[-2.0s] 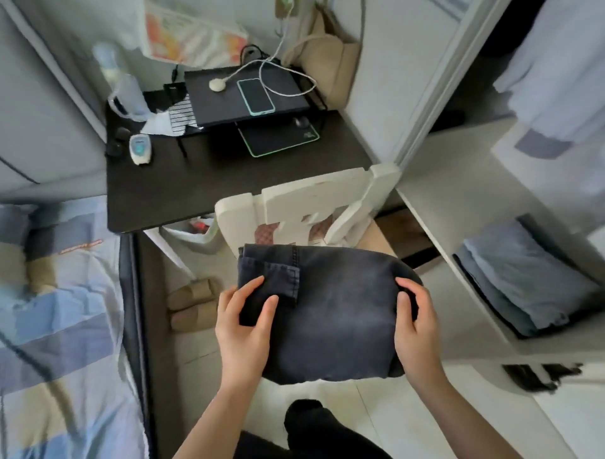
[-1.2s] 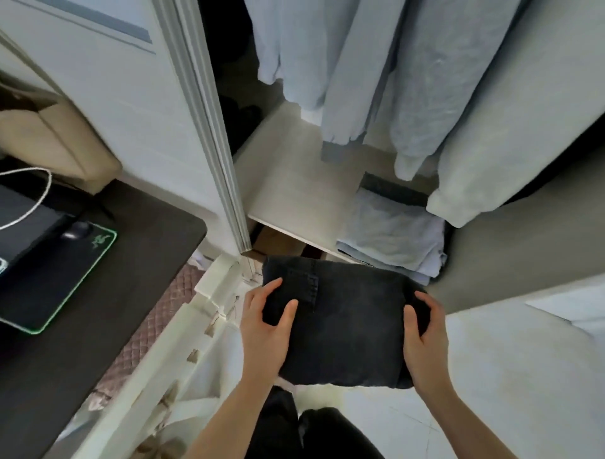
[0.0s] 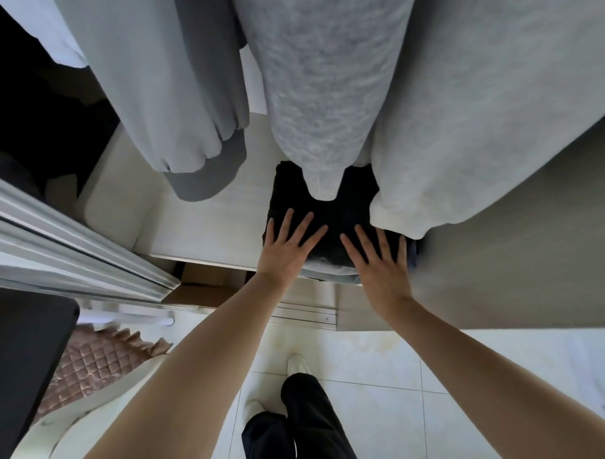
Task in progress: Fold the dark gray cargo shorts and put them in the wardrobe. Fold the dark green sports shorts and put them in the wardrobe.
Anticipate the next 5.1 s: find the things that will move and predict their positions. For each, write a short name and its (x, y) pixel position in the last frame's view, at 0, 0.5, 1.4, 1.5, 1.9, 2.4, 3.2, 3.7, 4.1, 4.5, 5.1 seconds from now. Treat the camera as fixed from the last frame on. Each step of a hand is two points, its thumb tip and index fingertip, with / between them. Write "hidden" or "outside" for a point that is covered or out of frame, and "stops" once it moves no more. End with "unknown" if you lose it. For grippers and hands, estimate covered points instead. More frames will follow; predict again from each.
dark gray cargo shorts: (336, 218) (342, 225) (353, 226) (353, 226) (353, 226) hidden hidden hidden hidden hidden hidden
left hand: (298, 249)/(324, 223) (294, 270)/(316, 244) (238, 434)/(239, 390) outside/(213, 428) outside outside unknown
right hand: (369, 275)/(349, 235) (383, 290)/(362, 256) (296, 438)/(279, 388) outside/(260, 410) outside outside unknown

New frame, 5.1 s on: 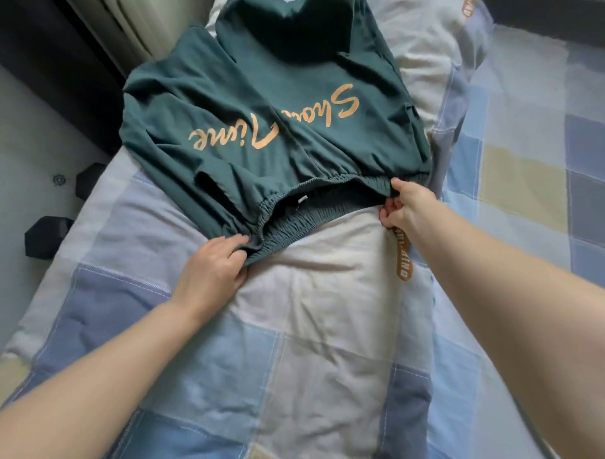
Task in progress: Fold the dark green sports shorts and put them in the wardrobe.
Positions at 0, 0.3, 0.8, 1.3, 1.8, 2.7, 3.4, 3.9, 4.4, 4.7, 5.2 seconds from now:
dark green sports shorts: (279, 128) (284, 139) (324, 283) hidden hidden hidden hidden hidden hidden hidden hidden
left hand: (242, 266)/(234, 268) (245, 279)/(236, 254) outside unknown
right hand: (384, 178)/(389, 180) (400, 192)/(402, 203) (494, 396)/(488, 381) unknown

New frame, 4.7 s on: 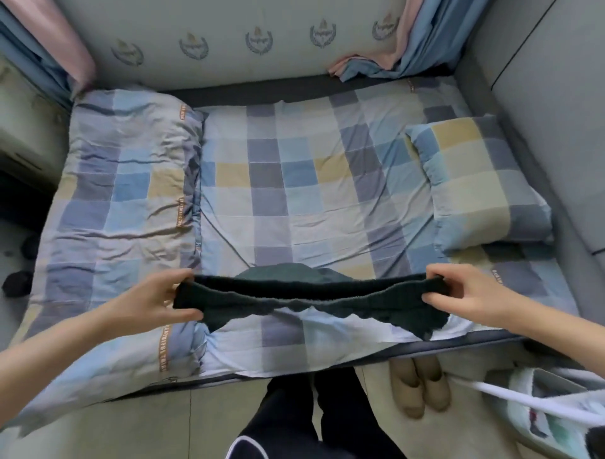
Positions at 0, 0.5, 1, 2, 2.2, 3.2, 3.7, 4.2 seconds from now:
dark green sports shorts: (312, 295) (332, 303) (314, 300) (307, 241) (307, 242) (304, 252) (309, 253) (312, 254)
left hand: (204, 310)/(190, 300) (225, 250)/(232, 242) (260, 258)/(256, 262) (238, 273)/(231, 277) (235, 288)/(232, 286) (295, 305)/(296, 297) (332, 313)/(330, 312) (362, 273)/(362, 279)
right hand: (421, 300)/(439, 300) (396, 214)/(390, 210) (344, 238)/(341, 235) (313, 273)/(312, 274) (307, 291)/(311, 293) (374, 280)/(384, 279) (387, 279)/(385, 279) (372, 287)/(365, 281)

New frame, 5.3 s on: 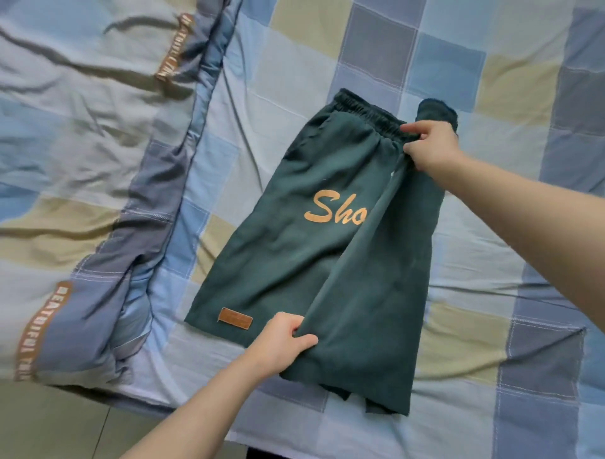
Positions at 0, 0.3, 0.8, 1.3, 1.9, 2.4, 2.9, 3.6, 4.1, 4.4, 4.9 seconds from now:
dark green sports shorts: (345, 251) (318, 250) (302, 242) (311, 237) (318, 232) (329, 237) (333, 257) (328, 250) (320, 249) (321, 247) (325, 249)
left hand: (314, 339)/(304, 347) (219, 310)/(204, 318) (193, 299)/(186, 303) (213, 285)/(202, 286) (208, 282)/(206, 289) (222, 311)/(226, 311) (243, 358)/(229, 311) (392, 358)/(381, 350) (345, 353)/(343, 363) (333, 352)/(328, 356) (239, 304)/(275, 309)
right hand: (412, 147)/(401, 128) (340, 129)/(334, 124) (299, 121)/(283, 89) (403, 293)/(399, 285) (408, 289)/(393, 298) (373, 346)/(367, 350) (407, 404)/(409, 413) (386, 330)/(391, 335) (384, 342)/(362, 318) (369, 342)/(350, 322) (363, 352)/(339, 324)

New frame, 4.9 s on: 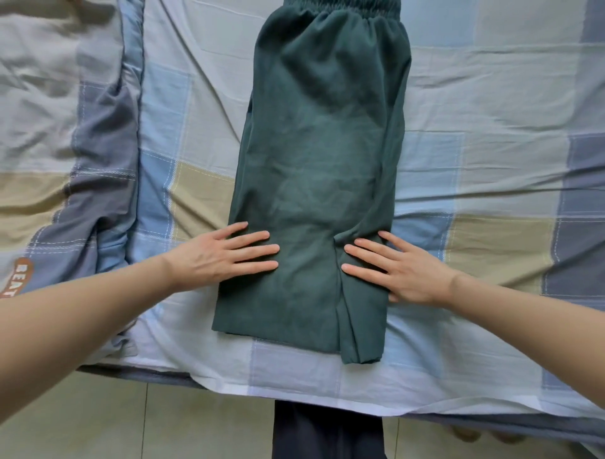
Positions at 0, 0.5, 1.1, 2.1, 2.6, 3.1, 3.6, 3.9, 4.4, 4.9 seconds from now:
dark green sports shorts: (320, 180) (329, 131) (326, 123) (324, 293) (323, 205) (324, 205) (338, 210) (437, 388) hidden hidden
left hand: (229, 255)/(273, 255) (242, 179)/(243, 184) (214, 174)/(262, 172) (245, 310)/(287, 302) (263, 211)/(260, 209) (235, 197)/(254, 209) (242, 201)/(227, 194) unknown
right hand: (380, 285)/(348, 259) (395, 197)/(383, 204) (411, 188)/(371, 180) (408, 318)/(365, 310) (396, 192)/(403, 194) (405, 185)/(403, 205) (461, 205)/(458, 205) outside unknown

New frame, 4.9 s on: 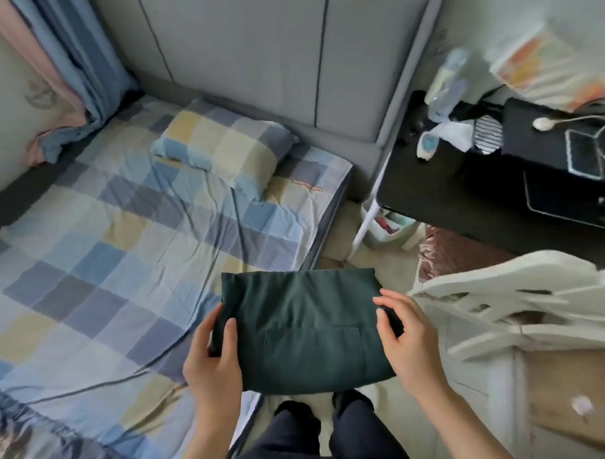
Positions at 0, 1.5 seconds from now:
dark green sports shorts: (304, 329) outside
left hand: (231, 322)/(223, 306) outside
right hand: (382, 313)/(376, 301) outside

